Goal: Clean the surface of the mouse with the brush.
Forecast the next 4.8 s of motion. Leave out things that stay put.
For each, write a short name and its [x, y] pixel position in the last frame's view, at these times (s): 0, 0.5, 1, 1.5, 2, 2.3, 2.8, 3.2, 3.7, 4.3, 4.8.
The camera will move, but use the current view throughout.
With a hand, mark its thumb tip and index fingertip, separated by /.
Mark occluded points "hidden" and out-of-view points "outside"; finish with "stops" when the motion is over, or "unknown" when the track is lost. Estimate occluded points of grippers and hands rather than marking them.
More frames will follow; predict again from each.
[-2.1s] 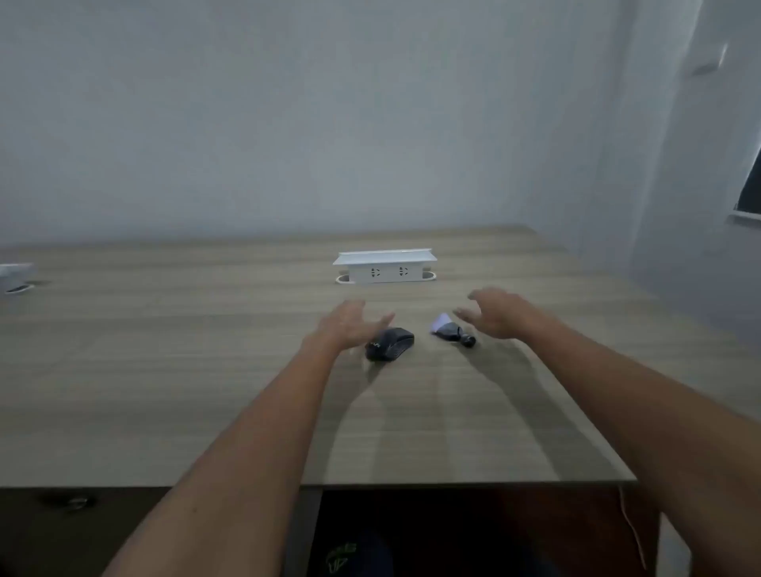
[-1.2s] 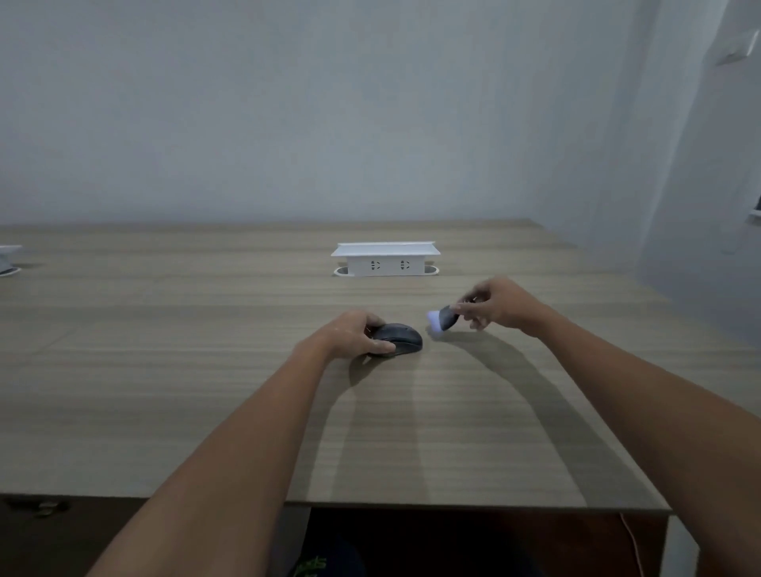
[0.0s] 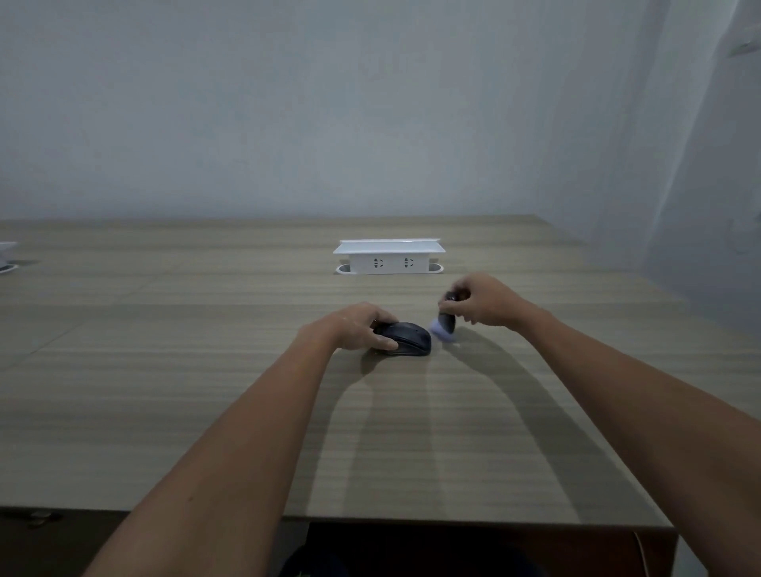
small black brush with pale bristles: [447, 318] [431, 314] [430, 311] [438, 313] [446, 318] [445, 318] [431, 316] [447, 318] [429, 308] [418, 300] [441, 310]
right hand: [443, 303]/[446, 311] [434, 301]/[438, 308] [437, 296]/[439, 305] [442, 301]/[444, 308] [442, 307]/[445, 313] [442, 308]/[444, 315] [433, 301]/[437, 310] [437, 308]/[445, 315] [428, 294]/[432, 305] [416, 287]/[420, 298] [429, 300]/[439, 309]

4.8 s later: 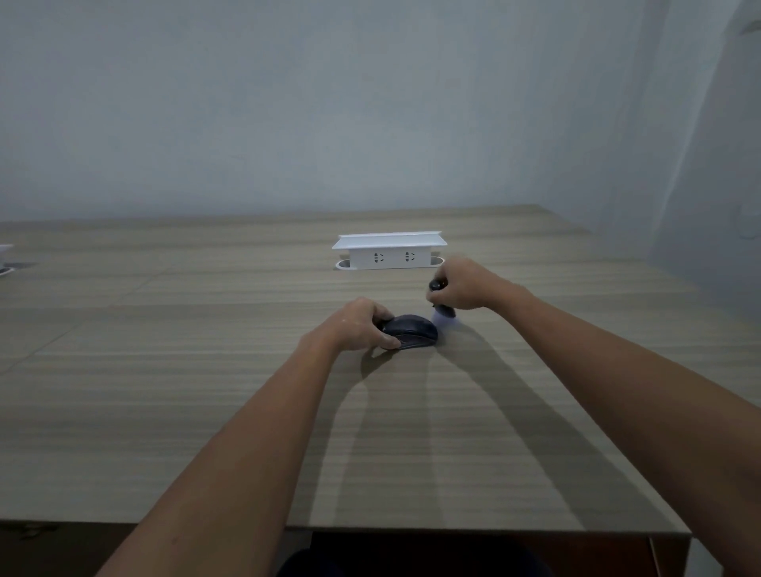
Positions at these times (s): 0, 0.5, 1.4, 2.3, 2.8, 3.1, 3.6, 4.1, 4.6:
small black brush with pale bristles: [444, 305] [422, 301] [429, 301] [441, 300] [434, 322] [436, 322] [432, 324] [446, 310] [423, 322]
left hand: [398, 345]/[398, 332] [402, 341]/[394, 334] [403, 339]/[392, 334] [411, 328]/[396, 314] [399, 322]/[405, 314] stops
right hand: [430, 294]/[441, 304] [422, 288]/[422, 298] [431, 290]/[431, 297] [439, 295]/[437, 299] [442, 313]/[436, 315] [439, 316]/[435, 318] [430, 311]/[445, 317] [437, 300]/[447, 309] [422, 310]/[429, 317]

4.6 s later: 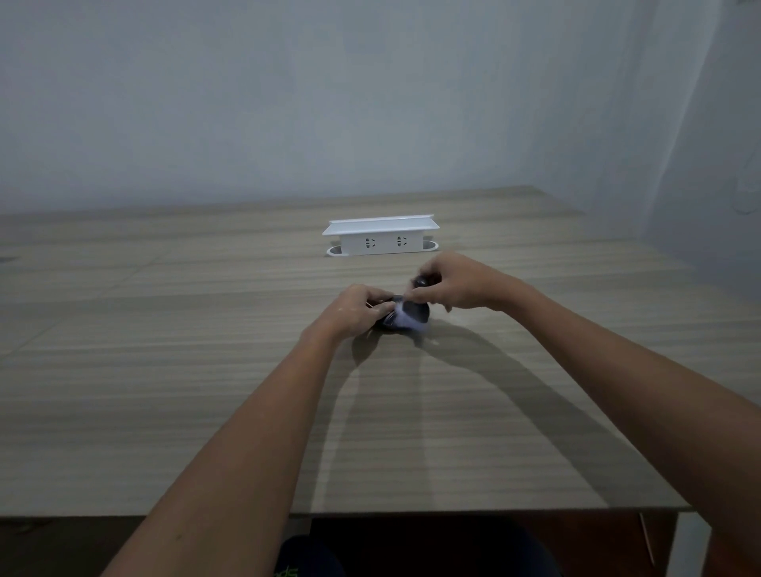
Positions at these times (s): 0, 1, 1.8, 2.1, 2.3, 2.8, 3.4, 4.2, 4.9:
black computer mouse: [396, 315] [395, 315] [398, 315] [399, 313] [399, 314] [400, 316] [400, 314] [410, 319] [411, 326]
small black brush with pale bristles: [416, 308] [421, 308] [427, 284] [431, 286] [428, 287] [408, 280] [418, 284] [437, 282] [426, 302]
left hand: [389, 306]/[395, 300] [389, 306]/[396, 300] [390, 304]/[398, 295] [389, 305]/[398, 305] [389, 304]/[395, 304] [388, 304]/[396, 304] [388, 304]/[396, 307] [389, 313]/[392, 290] [399, 333]/[402, 305]
right hand: [415, 296]/[422, 303] [420, 295]/[425, 303] [422, 273]/[431, 283] [425, 275]/[436, 285] [417, 277]/[427, 287] [403, 267]/[415, 278] [415, 271]/[426, 281] [439, 265]/[437, 277] [423, 284]/[431, 293]

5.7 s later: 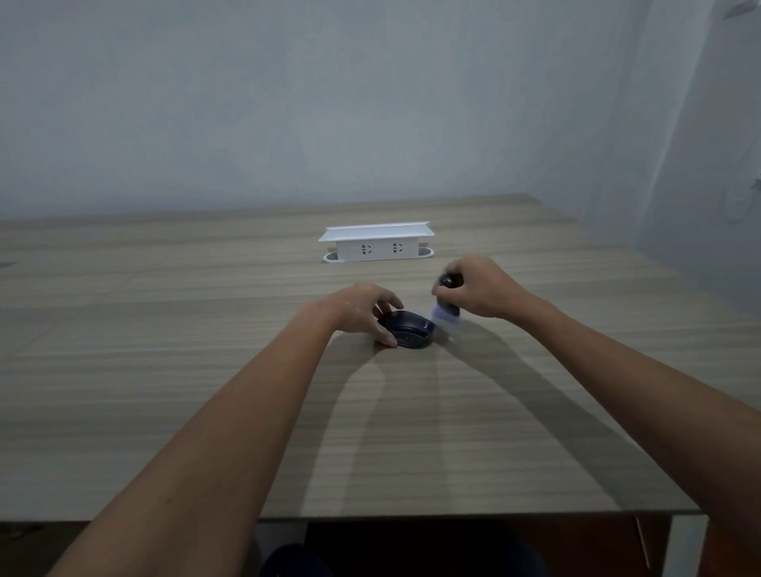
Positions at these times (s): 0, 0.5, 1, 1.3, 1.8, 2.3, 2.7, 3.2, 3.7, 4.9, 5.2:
black computer mouse: [408, 330] [405, 330] [402, 324] [398, 325] [393, 326] [395, 324] [394, 324] [386, 326] [396, 323] stops
small black brush with pale bristles: [448, 303] [423, 303] [438, 302] [438, 300] [418, 325] [443, 307] [435, 307] [406, 322] [435, 297] [437, 296] [446, 301]
left hand: [395, 343]/[401, 308] [398, 344]/[395, 313] [404, 341]/[385, 311] [402, 319]/[392, 305] [392, 310]/[400, 306] [392, 310]/[400, 303] [391, 310]/[401, 304] [391, 311]/[402, 310] [390, 309]/[399, 303] stops
right hand: [438, 290]/[442, 300] [422, 288]/[423, 294] [435, 290]/[436, 298] [437, 286]/[436, 291] [424, 315]/[419, 313] [437, 301]/[440, 304] [427, 299]/[435, 304] [403, 310]/[403, 313] [430, 289]/[429, 292] [437, 284]/[448, 294] [451, 294]/[454, 304]

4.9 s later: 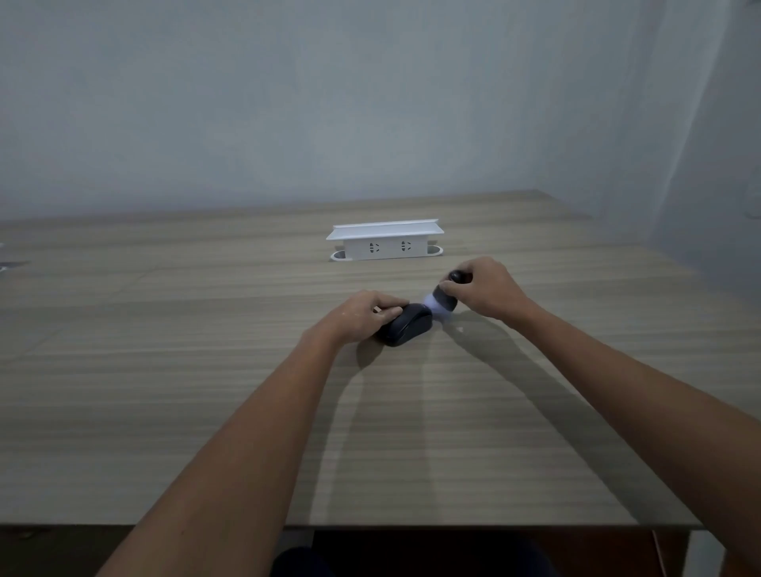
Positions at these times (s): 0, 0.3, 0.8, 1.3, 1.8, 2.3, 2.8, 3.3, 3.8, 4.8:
black computer mouse: [404, 325] [404, 324] [406, 324] [413, 328] [414, 328] [416, 325] [417, 326] [420, 326] [415, 324] [409, 327]
small black brush with pale bristles: [446, 296] [455, 301] [445, 302] [444, 306] [439, 322] [450, 311] [452, 313] [452, 299] [446, 316] [443, 311]
left hand: [397, 309]/[409, 303] [397, 308]/[408, 302] [398, 311]/[403, 310] [391, 339]/[414, 309] [400, 340]/[411, 305] [402, 339]/[410, 304] [403, 340]/[410, 303] [411, 339]/[408, 306] [403, 334]/[403, 309] [403, 311]/[413, 311]
right hand: [446, 284]/[457, 295] [460, 294]/[463, 305] [450, 290]/[457, 301] [445, 293]/[458, 303] [438, 312]/[439, 313] [444, 301]/[445, 302] [446, 305]/[445, 307] [449, 287]/[446, 291] [448, 304]/[444, 307] [448, 300]/[444, 302]

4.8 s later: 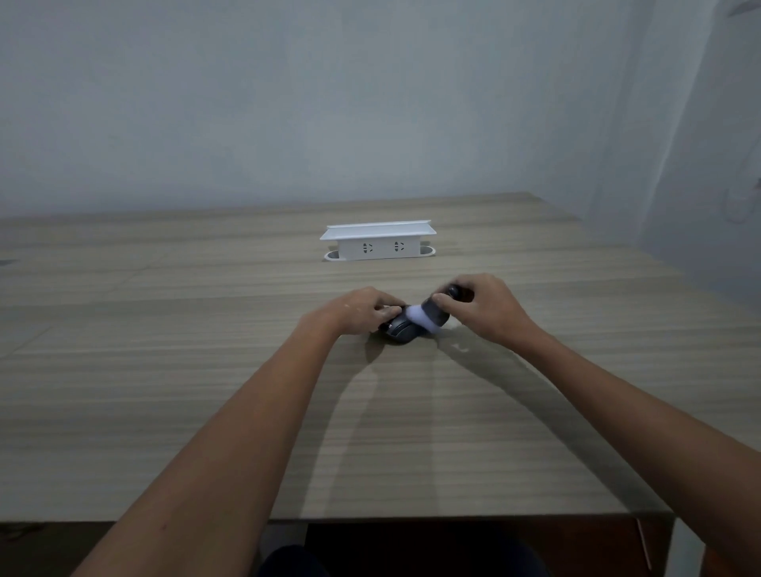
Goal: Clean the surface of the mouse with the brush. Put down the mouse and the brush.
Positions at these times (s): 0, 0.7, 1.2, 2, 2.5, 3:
black computer mouse: [402, 326] [404, 324] [397, 325] [402, 324] [403, 325] [381, 325]
small black brush with pale bristles: [435, 309] [436, 305] [422, 313] [433, 321] [454, 307] [446, 313]
left hand: [395, 310]/[405, 310] [395, 306]/[403, 306] [396, 305]/[402, 308] [403, 305]/[404, 310] [407, 320]/[394, 325] [385, 320]/[368, 327]
right hand: [440, 299]/[436, 301] [430, 299]/[430, 297] [420, 304]/[416, 303] [428, 316]/[426, 315] [461, 294]/[459, 300] [453, 307]/[460, 319]

